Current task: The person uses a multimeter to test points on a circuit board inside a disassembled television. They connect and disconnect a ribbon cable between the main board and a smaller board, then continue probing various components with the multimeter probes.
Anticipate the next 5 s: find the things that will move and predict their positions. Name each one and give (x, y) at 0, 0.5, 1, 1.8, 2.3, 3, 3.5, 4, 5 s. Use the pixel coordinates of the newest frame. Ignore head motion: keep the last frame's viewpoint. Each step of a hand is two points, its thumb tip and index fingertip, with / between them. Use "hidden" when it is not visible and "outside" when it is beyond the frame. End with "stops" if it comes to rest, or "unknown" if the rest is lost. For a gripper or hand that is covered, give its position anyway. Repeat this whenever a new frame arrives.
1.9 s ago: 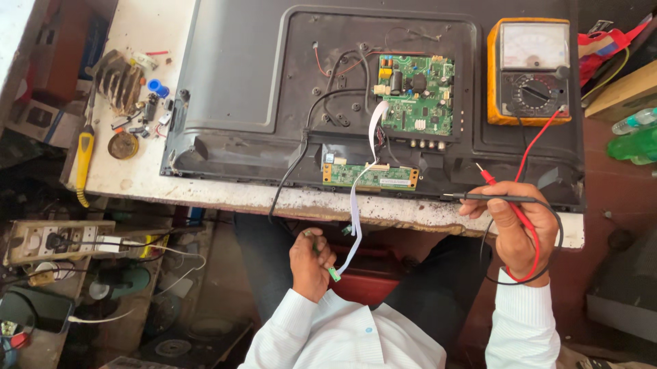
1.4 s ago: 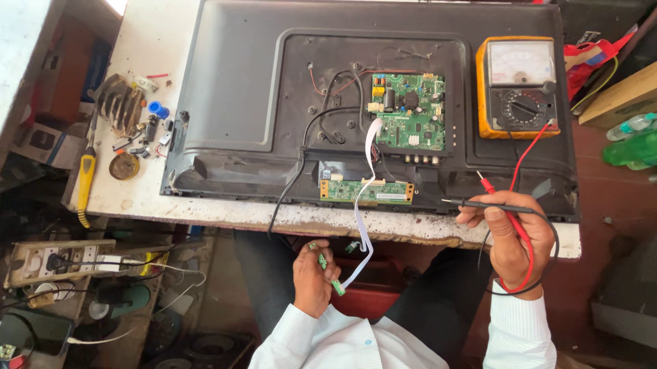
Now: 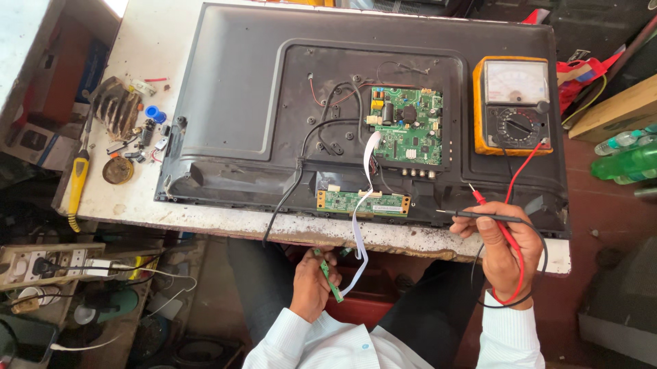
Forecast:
red multimeter probe: (491, 212) (491, 215) (492, 215) (486, 217) (522, 192) (434, 156) (431, 157) (431, 157) (446, 136)
black multimeter probe: (478, 215) (479, 218) (481, 218) (418, 225) (451, 179) hidden hidden hidden hidden
small narrow green circuit board: (327, 275) (327, 281) (324, 281) (335, 251) hidden hidden hidden hidden hidden
white ribbon cable: (355, 217) (353, 216) (351, 216) (365, 196) stops
left hand: (321, 259)/(328, 251) (317, 256)/(329, 255) (312, 252)/(324, 252) (423, 226)/(424, 204) (453, 193)/(457, 176) (456, 201)/(454, 193) (455, 201)/(453, 192) (450, 204)/(450, 199) (453, 196)/(454, 187)
right hand: (484, 219)/(479, 209) (485, 220)/(479, 211) (486, 221)/(478, 212) (448, 238)/(463, 211) (517, 190)/(524, 186) (423, 155)/(422, 153) (419, 159)/(414, 152) (419, 160)/(415, 152) (438, 134)/(432, 135)

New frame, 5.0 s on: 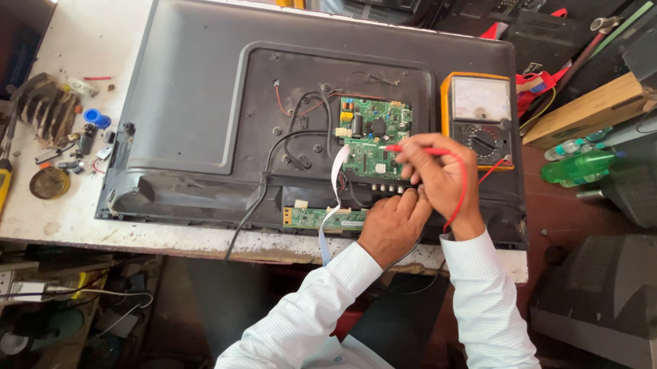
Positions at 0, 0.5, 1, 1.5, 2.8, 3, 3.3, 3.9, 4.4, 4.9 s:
red multimeter probe: (415, 150) (436, 113) (421, 99) (415, 91) (415, 85) (415, 85) (413, 86) (418, 82) (417, 78) (488, 115)
black multimeter probe: hidden (422, 186) (423, 182) (424, 181) (383, 76) (388, 76) (389, 76) (395, 80) (396, 73) (384, 81)
left hand: (421, 208)/(422, 200) (423, 203)/(425, 189) (423, 204)/(425, 189) (421, 206)/(424, 188) (388, 88)/(380, 85) (393, 88)/(384, 84) (394, 89)/(385, 85) (396, 90)/(392, 80) (392, 88)/(388, 78) (392, 93)/(386, 84)
right hand: (407, 148)/(401, 147) (433, 111)/(429, 105) (418, 93)/(413, 99) (409, 87)/(411, 96) (408, 83)/(411, 89) (409, 83)/(412, 89) (408, 82)/(411, 88) (409, 82)/(411, 89) (408, 85)/(410, 90) (487, 112)/(473, 123)

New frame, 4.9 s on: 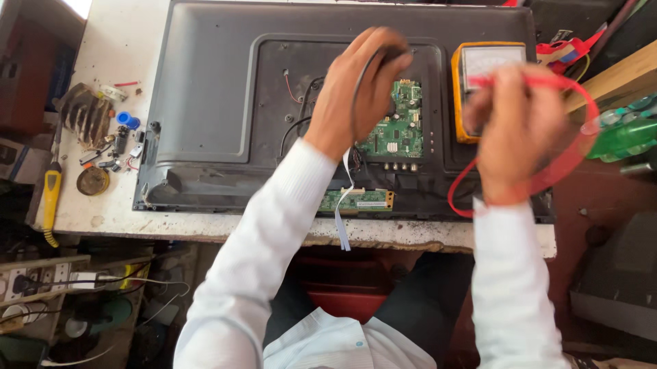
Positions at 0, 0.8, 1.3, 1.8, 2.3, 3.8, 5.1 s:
red multimeter probe: (503, 81) (455, 171) (460, 176) (477, 179) (494, 177) (426, 103) (423, 98)
black multimeter probe: (390, 55) (330, 242) (284, 138) (409, 202) (436, 182) (438, 177) (439, 174)
left hand: (399, 66)/(392, 58) (335, 235)/(338, 217) (308, 139)/(304, 130) (408, 212)/(420, 191) (434, 196)/(444, 167) (442, 193)/(447, 170) (436, 193)/(444, 171)
right hand: (501, 77)/(487, 91) (445, 170)/(446, 159) (457, 172)/(453, 166) (487, 177)/(472, 173) (516, 179)/(493, 171) (415, 97)/(418, 106) (413, 96)/(415, 103)

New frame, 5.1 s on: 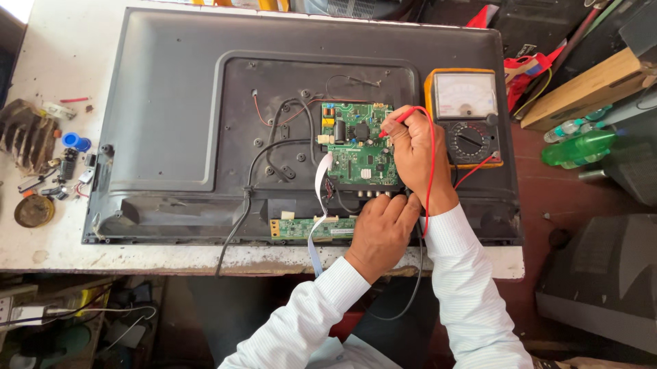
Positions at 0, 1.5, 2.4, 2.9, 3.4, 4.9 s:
red multimeter probe: (396, 121) (400, 160) (394, 167) (396, 167) (399, 170) (402, 168)
black multimeter probe: (413, 197) hidden (412, 245) (365, 306) (373, 298) (382, 291)
left hand: (410, 215)/(417, 194) (413, 215)/(411, 214) (416, 270)/(421, 247) (358, 332)/(369, 319) (361, 323)/(376, 307) (368, 313)/(385, 293)
right hand: (385, 119)/(387, 125) (399, 188)/(370, 169) (397, 191)/(364, 173) (382, 191)/(361, 168) (372, 187)/(363, 169) (359, 189)/(365, 175)

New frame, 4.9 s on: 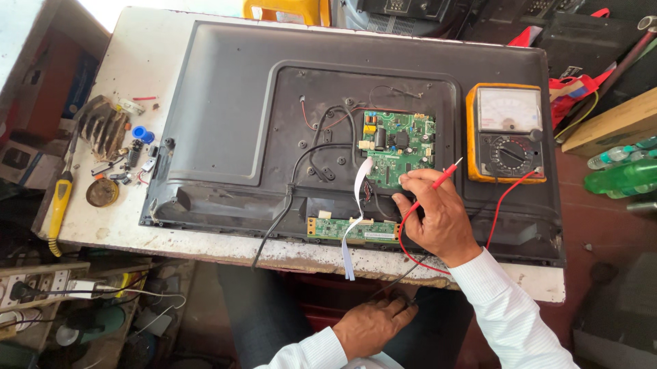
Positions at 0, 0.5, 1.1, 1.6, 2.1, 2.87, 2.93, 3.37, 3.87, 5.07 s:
red multimeter probe: (441, 178) (441, 179) (442, 179) (442, 180) (498, 213) (594, 240) (596, 243) (588, 259) hidden (489, 239)
black multimeter probe: (409, 303) (413, 305) (411, 302) (416, 311) (375, 316) (305, 191) (306, 189) (298, 190) (285, 195) (376, 245)
left hand: (394, 325)/(412, 306) (393, 329)/(415, 311) (393, 326)/(416, 309) (404, 332)/(421, 322) (387, 313)/(390, 301) (312, 189)/(314, 171) (312, 188)/(313, 171) (300, 186)/(306, 172) (294, 186)/(294, 168) (386, 243)/(385, 225)
right hand: (396, 196)/(404, 183) (395, 197)/(404, 184) (395, 196)/(404, 183) (396, 197)/(404, 182) (478, 206)/(469, 188) (561, 229)/(566, 227) (562, 234)/(566, 229) (564, 249)/(565, 244) (576, 261)/(577, 255) (486, 239)/(486, 232)

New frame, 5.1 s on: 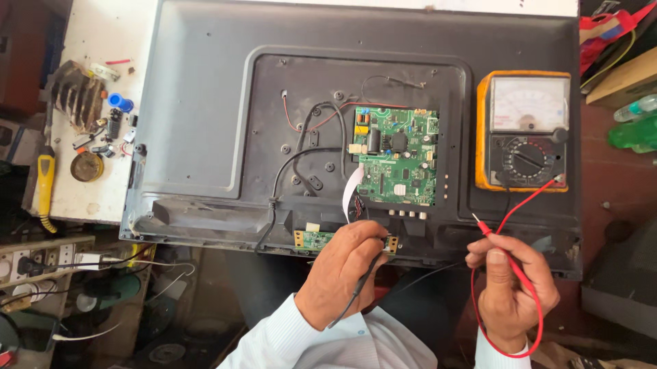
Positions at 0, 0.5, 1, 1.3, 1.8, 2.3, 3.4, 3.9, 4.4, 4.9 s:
red multimeter probe: (500, 249) (516, 247) (484, 263) (489, 263) (515, 255) (511, 248) (521, 231) (515, 228) (487, 218) (476, 174)
black multimeter probe: (372, 263) (333, 247) (423, 271) (421, 266) (450, 234) (452, 224) (392, 256) (391, 257) (395, 244) (396, 240)
left hand: (384, 258)/(380, 244) (351, 246)/(344, 237) (413, 282)/(441, 266) (413, 273)/(433, 255) (447, 250)/(464, 233) (443, 246)/(457, 219) (408, 252)/(403, 230) (412, 245)/(411, 227) (411, 239)/(407, 223) (412, 237)/(405, 224)
right hand: (496, 249)/(497, 239) (511, 244)/(508, 236) (449, 278)/(459, 262) (454, 281)/(465, 259) (514, 280)/(489, 260) (513, 269)/(490, 255) (528, 261)/(501, 246) (524, 256)/(502, 236) (491, 222)/(486, 211) (476, 170)/(473, 168)

